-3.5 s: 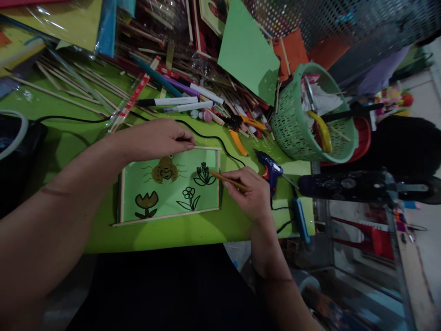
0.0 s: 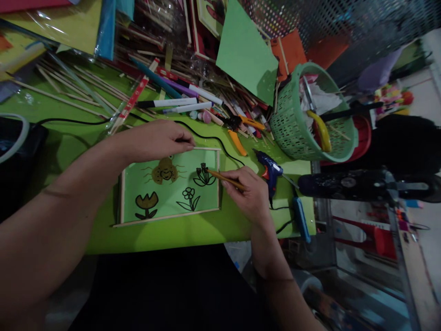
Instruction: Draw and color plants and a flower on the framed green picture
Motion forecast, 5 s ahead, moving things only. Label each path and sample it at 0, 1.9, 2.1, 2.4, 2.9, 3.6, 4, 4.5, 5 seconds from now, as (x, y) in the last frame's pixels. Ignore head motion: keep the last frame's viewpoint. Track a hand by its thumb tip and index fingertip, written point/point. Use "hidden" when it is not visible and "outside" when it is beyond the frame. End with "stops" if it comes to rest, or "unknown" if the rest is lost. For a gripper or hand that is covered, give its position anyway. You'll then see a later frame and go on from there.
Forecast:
orange-yellow marker: (227, 180) (228, 179) (235, 179) (232, 181) (230, 182) (230, 181) (233, 186) (245, 153) (141, 28)
left hand: (193, 147)/(191, 153) (193, 147)/(190, 154) (192, 147)/(191, 152) (194, 148)/(191, 152) (195, 149)/(192, 152) (195, 148)/(191, 152) (194, 149)/(190, 153) (224, 152)/(217, 159) (168, 55)/(199, 80)
right hand: (224, 180)/(219, 179) (227, 179)/(223, 178) (231, 179)/(226, 177) (228, 181)/(223, 178) (227, 181)/(220, 179) (226, 182)/(220, 180) (227, 184)/(223, 184) (250, 165)/(254, 161) (212, 136)/(215, 128)

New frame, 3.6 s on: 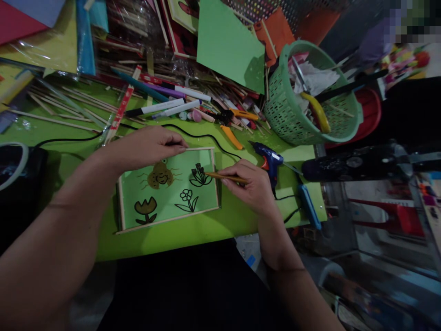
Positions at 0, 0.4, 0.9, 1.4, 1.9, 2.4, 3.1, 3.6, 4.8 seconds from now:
orange-yellow marker: (227, 177) (230, 181) (236, 147) (104, 41) (78, 43) (147, 98) (205, 134) (200, 126) (192, 131)
white marker with black cap: (156, 108) (156, 108) (156, 108) (163, 108) (172, 107) (183, 107) (249, 155) (291, 153) (231, 173)
left hand: (187, 149)/(186, 153) (188, 150)/(185, 154) (213, 149)/(211, 157) (132, 63)/(175, 81) (102, 51)/(115, 80) (154, 110)/(147, 121) (213, 148)/(204, 158) (204, 138)/(196, 153) (199, 143)/(196, 153)
right hand: (223, 178)/(217, 178) (225, 181)/(220, 181) (242, 159)/(247, 154) (199, 135)/(201, 127) (165, 112)/(158, 110) (177, 112)/(175, 107) (249, 133)/(223, 150) (302, 133)/(275, 147) (212, 172)/(219, 173)

